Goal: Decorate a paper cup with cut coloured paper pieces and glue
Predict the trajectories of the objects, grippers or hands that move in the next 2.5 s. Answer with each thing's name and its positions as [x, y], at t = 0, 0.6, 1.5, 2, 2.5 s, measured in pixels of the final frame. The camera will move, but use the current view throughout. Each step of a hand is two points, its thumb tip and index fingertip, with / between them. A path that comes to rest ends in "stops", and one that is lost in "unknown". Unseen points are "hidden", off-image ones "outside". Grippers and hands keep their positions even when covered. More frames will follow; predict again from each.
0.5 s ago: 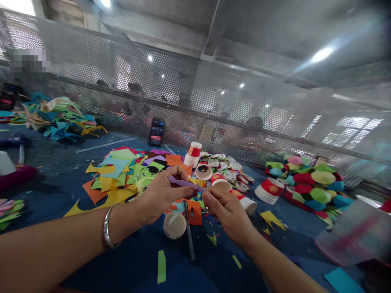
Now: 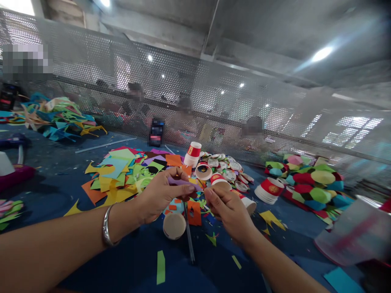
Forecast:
purple paper strip: [182, 183] [183, 184] [183, 181] [185, 189] [187, 198]
small scissors: [202, 190] [203, 193] [200, 194] [200, 197] [205, 200]
left hand: [198, 188]/[187, 181] [191, 185]/[186, 180] [185, 191]/[185, 173] [188, 194]/[195, 176] [183, 191]/[196, 182]
right hand: [206, 189]/[213, 207] [200, 193]/[211, 205] [197, 196]/[205, 207] [196, 196]/[205, 210] [204, 203]/[211, 210]

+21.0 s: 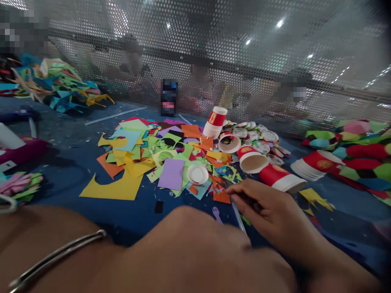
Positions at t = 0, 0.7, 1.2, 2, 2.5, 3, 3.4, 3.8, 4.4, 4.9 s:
purple paper strip: [217, 215] [217, 215] [235, 254] [231, 238] [231, 241] [232, 242] [236, 249] [227, 243] [228, 221] [211, 247]
clear ballpoint pen: [239, 216] [279, 247] stops
right hand: [235, 196]/[227, 195] [249, 190]/[247, 192] [252, 198]/[252, 201] [260, 195]/[266, 198] [255, 201]/[263, 202] [254, 199]/[262, 200] [257, 195]/[265, 197] [255, 194]/[263, 195] [254, 195]/[261, 194] [254, 195]/[259, 194]

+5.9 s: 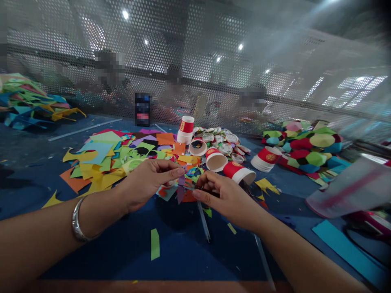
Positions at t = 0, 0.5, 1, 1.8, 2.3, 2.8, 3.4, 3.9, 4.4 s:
purple paper strip: [181, 190] [183, 194] [183, 186] [171, 211] [170, 213] stops
small scissors: [192, 187] [193, 190] [192, 192] [204, 184] stops
left hand: [187, 171]/[184, 178] [191, 176]/[191, 182] [192, 179]/[191, 186] [178, 190]/[172, 194] [170, 215]/[172, 211] [172, 206]/[164, 208] [144, 150]/[142, 142] [149, 144]/[147, 138] unknown
right hand: [194, 191]/[199, 192] [193, 195]/[199, 196] [193, 197]/[200, 200] [204, 185]/[211, 186] [204, 188]/[212, 189] stops

